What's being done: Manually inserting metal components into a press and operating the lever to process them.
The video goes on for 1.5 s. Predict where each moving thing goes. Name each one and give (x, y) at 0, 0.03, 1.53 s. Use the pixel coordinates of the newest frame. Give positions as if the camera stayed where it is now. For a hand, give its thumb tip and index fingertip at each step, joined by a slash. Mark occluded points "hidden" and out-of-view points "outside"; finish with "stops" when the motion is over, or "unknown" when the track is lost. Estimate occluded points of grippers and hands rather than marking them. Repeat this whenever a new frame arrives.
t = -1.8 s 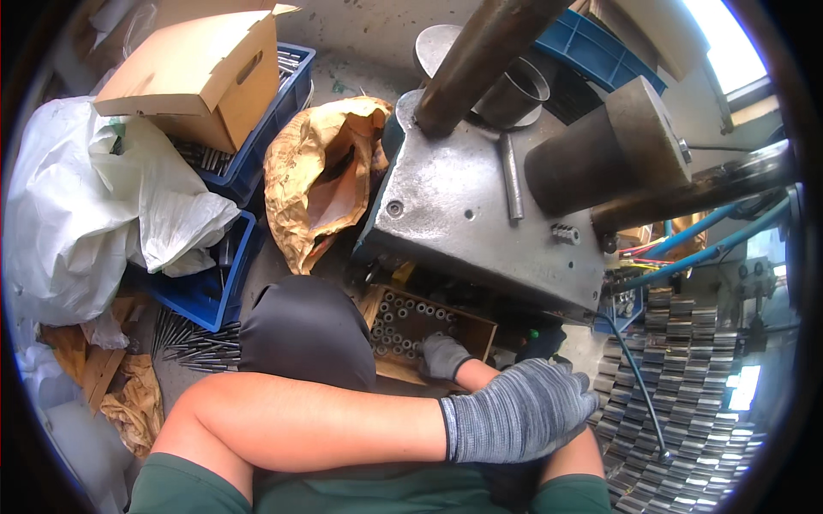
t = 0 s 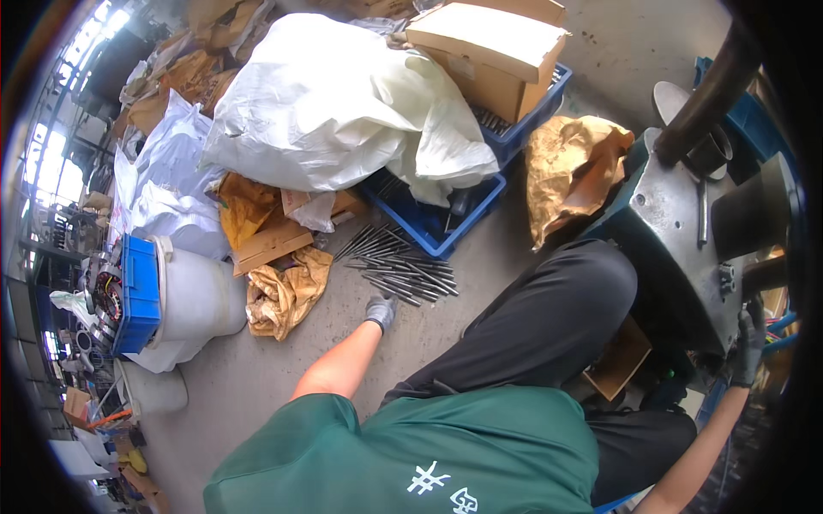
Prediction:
left hand: (396, 291)/(393, 293) (397, 303)/(392, 303) (414, 268)/(431, 277)
right hand: (745, 312)/(752, 292) (747, 315)/(755, 295) (730, 354)/(736, 341)

